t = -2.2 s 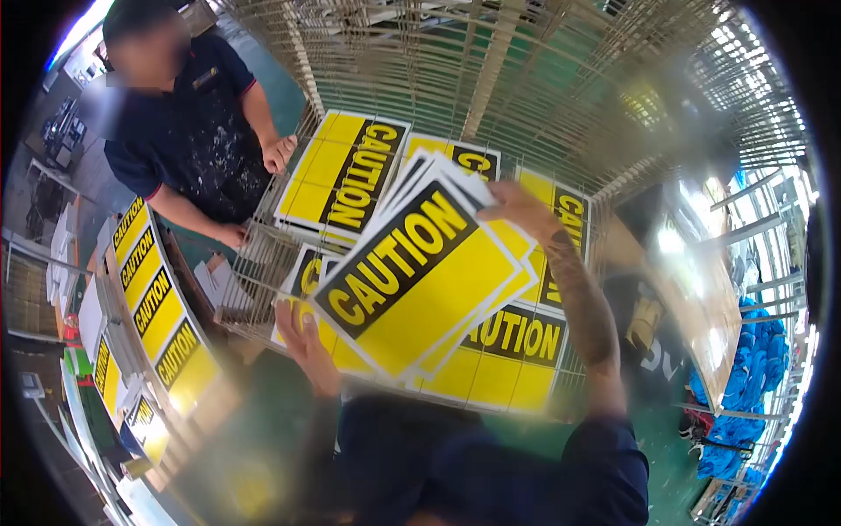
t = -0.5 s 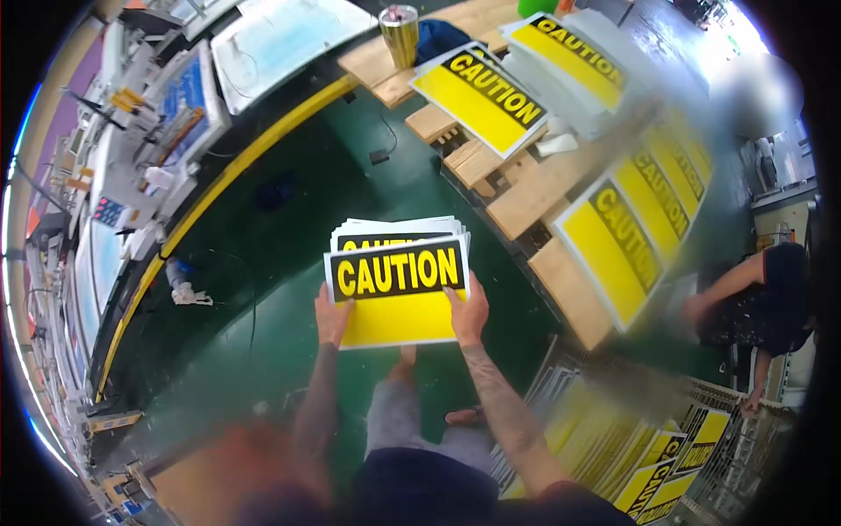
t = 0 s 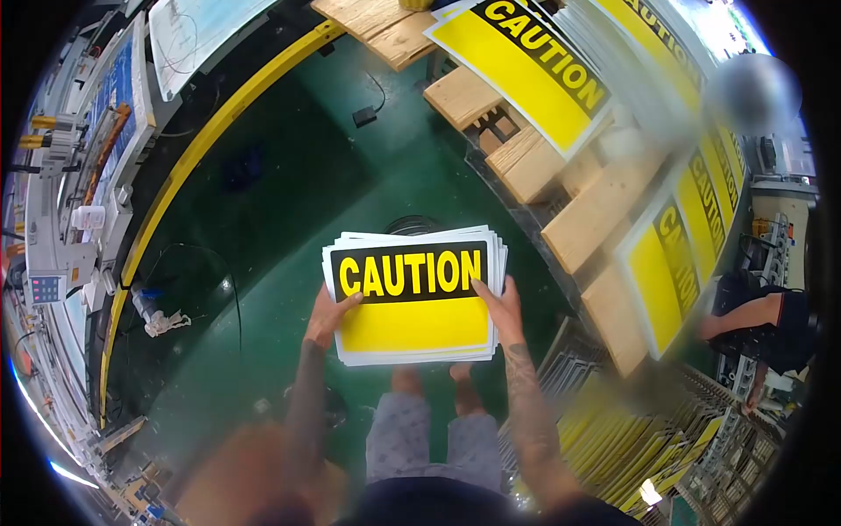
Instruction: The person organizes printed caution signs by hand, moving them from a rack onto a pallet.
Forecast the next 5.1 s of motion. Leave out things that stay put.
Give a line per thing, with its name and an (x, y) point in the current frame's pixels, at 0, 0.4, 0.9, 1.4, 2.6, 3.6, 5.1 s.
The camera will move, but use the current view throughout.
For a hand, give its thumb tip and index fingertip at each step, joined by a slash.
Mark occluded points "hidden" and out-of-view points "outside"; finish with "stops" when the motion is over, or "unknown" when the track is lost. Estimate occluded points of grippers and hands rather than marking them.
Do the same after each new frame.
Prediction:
stack of yellow caution signs: (414, 297) (445, 323) (666, 390) (702, 377) (695, 380) (612, 365) (612, 358)
left hand: (362, 296)/(346, 277) (369, 328)/(345, 297) (642, 363)/(649, 315) (689, 380)/(696, 266) (693, 355)/(672, 290) (609, 325)/(592, 290) (639, 354)/(662, 327)
right hand: (472, 285)/(492, 275) (505, 316)/(531, 302) (686, 420)/(689, 420) (699, 438)/(707, 400) (703, 421)/(700, 395) (627, 385)/(622, 383) (635, 374)/(620, 372)

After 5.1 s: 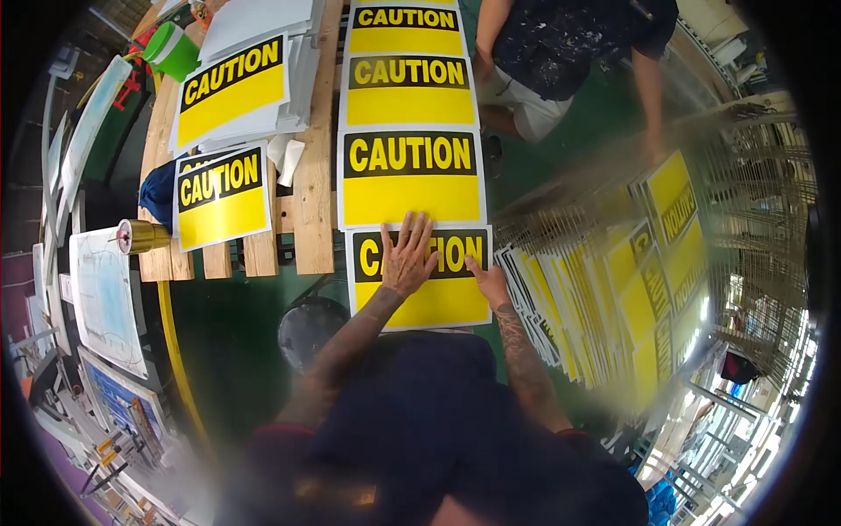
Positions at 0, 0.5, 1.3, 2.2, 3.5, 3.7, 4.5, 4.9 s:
stack of yellow caution signs: (420, 277) (420, 277) (419, 277) (423, 276) (438, 270) (438, 266) (416, 281) (420, 277)
left hand: (437, 254)/(430, 220) (430, 252)/(423, 225) (352, 231)/(336, 217) (459, 221)/(457, 178) (440, 235)/(450, 207) (443, 230)/(452, 201) (450, 225)/(446, 182) (370, 225)/(343, 208)
right hand: (467, 259)/(469, 263) (466, 261)/(470, 266) (465, 260)/(466, 266) (464, 260)/(470, 257) (457, 270)/(466, 268) (458, 265)/(467, 264) (473, 275)/(471, 281) (475, 276)/(470, 283)

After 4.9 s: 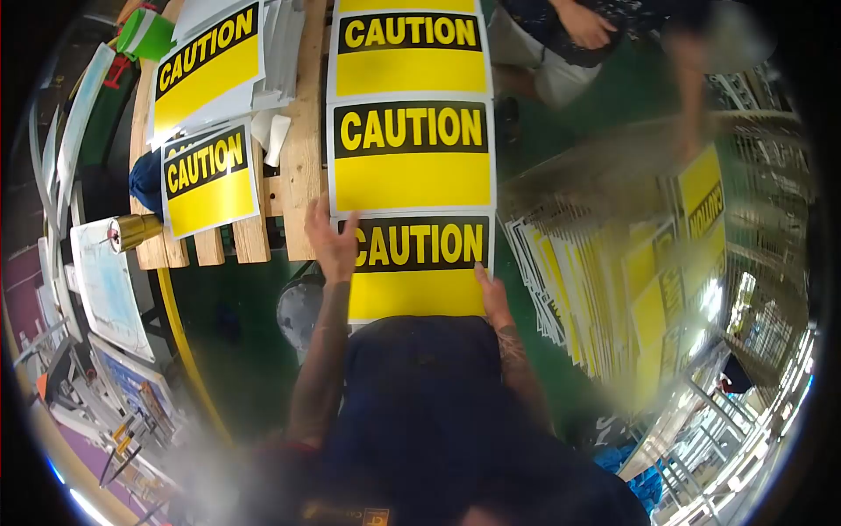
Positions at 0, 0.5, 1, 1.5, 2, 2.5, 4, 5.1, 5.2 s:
stack of yellow caution signs: (418, 268) (417, 267) (417, 265) (416, 263) (416, 265) (415, 265) (429, 336) (421, 312) (425, 300)
left hand: (361, 213)/(330, 194) (355, 218)/(328, 206) (354, 247)/(351, 245) (360, 253)/(355, 244) (359, 252)/(356, 243) (357, 252)/(355, 243) (370, 359)/(348, 336) (356, 332)/(343, 303) (354, 320)/(339, 292)
right hand: (478, 266)/(473, 270) (481, 263)/(474, 269) (481, 264)/(469, 261) (484, 262)/(471, 261) (475, 237)/(476, 237) (475, 236)/(471, 237) (509, 328)/(517, 310) (501, 303)/(524, 280) (508, 291)/(530, 267)

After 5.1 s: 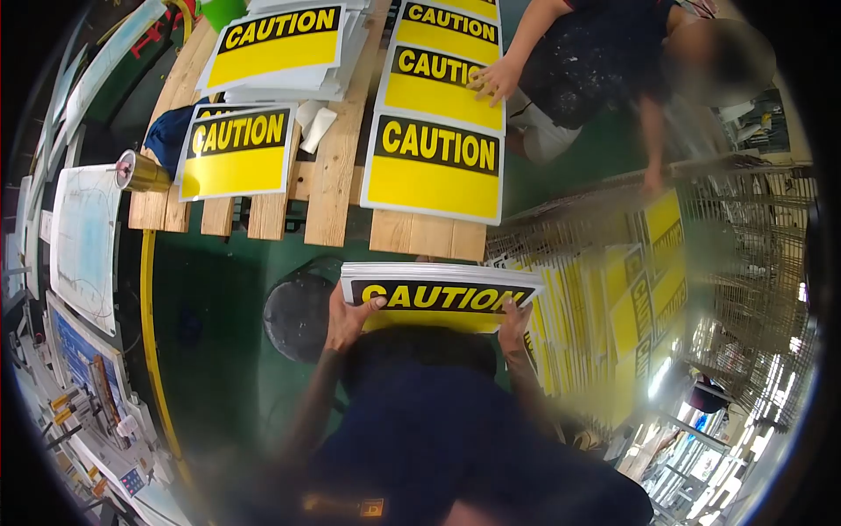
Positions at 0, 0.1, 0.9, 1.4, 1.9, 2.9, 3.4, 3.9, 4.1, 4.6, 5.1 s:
stack of yellow caution signs: (439, 297) (446, 284) (467, 225) (464, 227) (471, 226) (458, 249) (433, 267) (431, 265) (435, 261) stops
left hand: (387, 300)/(372, 276) (390, 285)/(373, 262) (392, 219)/(375, 185) (383, 213)/(367, 179) (380, 194)/(379, 173) (403, 244)/(383, 223) (388, 251)/(367, 252) (388, 248)/(361, 240) (391, 244)/(363, 214) (418, 225)/(419, 209) (417, 224)/(416, 211)
right hand: (506, 299)/(521, 286) (513, 287)/(528, 273) (553, 251)/(540, 219) (552, 236)/(535, 219) (554, 229)/(536, 215) (511, 238)/(516, 233) (483, 237)/(491, 245) (476, 240)/(499, 240) (485, 233)/(504, 222) stops

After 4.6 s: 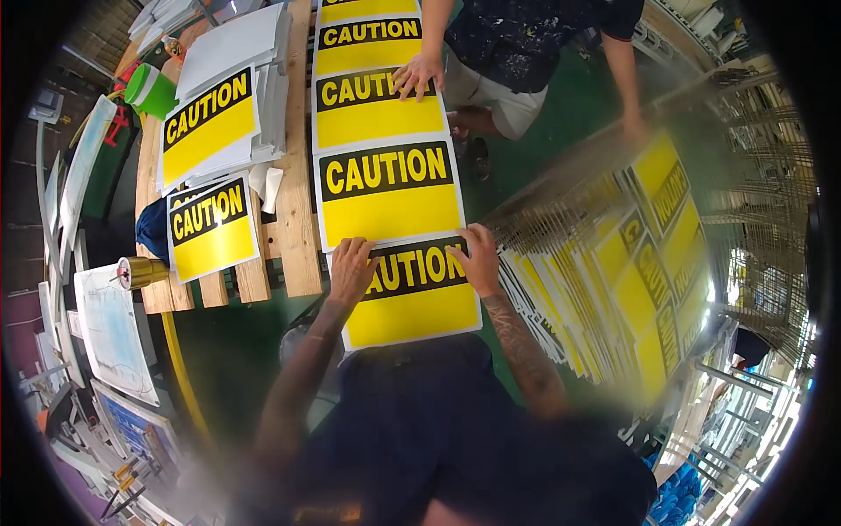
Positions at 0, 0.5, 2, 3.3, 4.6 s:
stack of yellow caution signs: (410, 291) (409, 292) (401, 290) (312, 390) (312, 390)
thin bunch of yellow caution signs: hidden hidden (520, 333) (490, 305) (446, 330)
left hand: (377, 259)/(373, 244) (377, 257)/(372, 245) (424, 283)/(415, 244) (344, 328)/(375, 311) (363, 326)/(368, 299)
right hand: (450, 251)/(462, 228) (450, 249)/(461, 232) (590, 336)/(595, 315) (595, 307)/(600, 293) (543, 302)/(539, 272)

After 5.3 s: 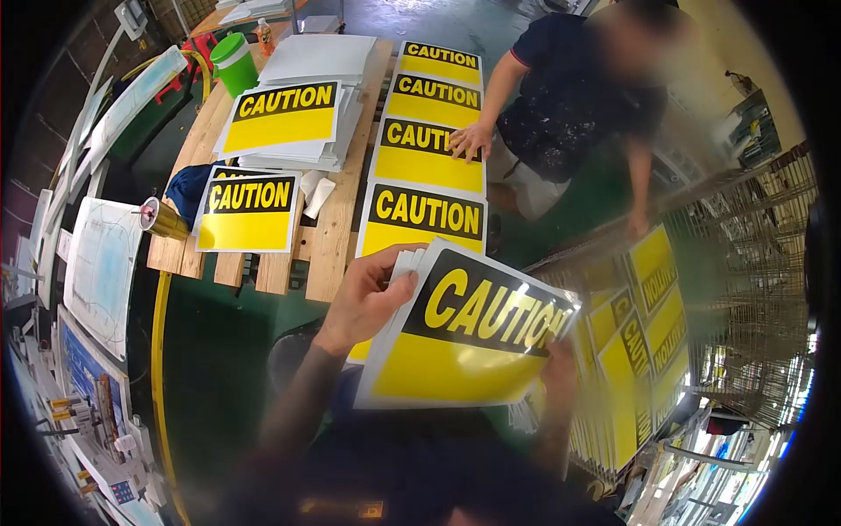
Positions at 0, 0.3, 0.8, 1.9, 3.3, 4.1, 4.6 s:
stack of yellow caution signs: (361, 347) (361, 347) (361, 347) (420, 327) (408, 325) (408, 325) (418, 322)
thin bunch of yellow caution signs: (469, 329) (477, 331) (476, 325) (586, 291) (330, 273) (268, 268) (277, 266)
left hand: (415, 277)/(427, 251) (428, 293)/(431, 270) (437, 291)/(446, 280) (363, 282)/(357, 285) (276, 283)/(303, 266) (247, 295)/(243, 297) (365, 295)/(368, 309)
right hand: (545, 340)/(545, 319) (547, 334)/(548, 317) (543, 335)/(542, 322) (615, 345)/(613, 332) (403, 282)/(405, 274) (485, 304)/(496, 295) (473, 297)/(474, 301)

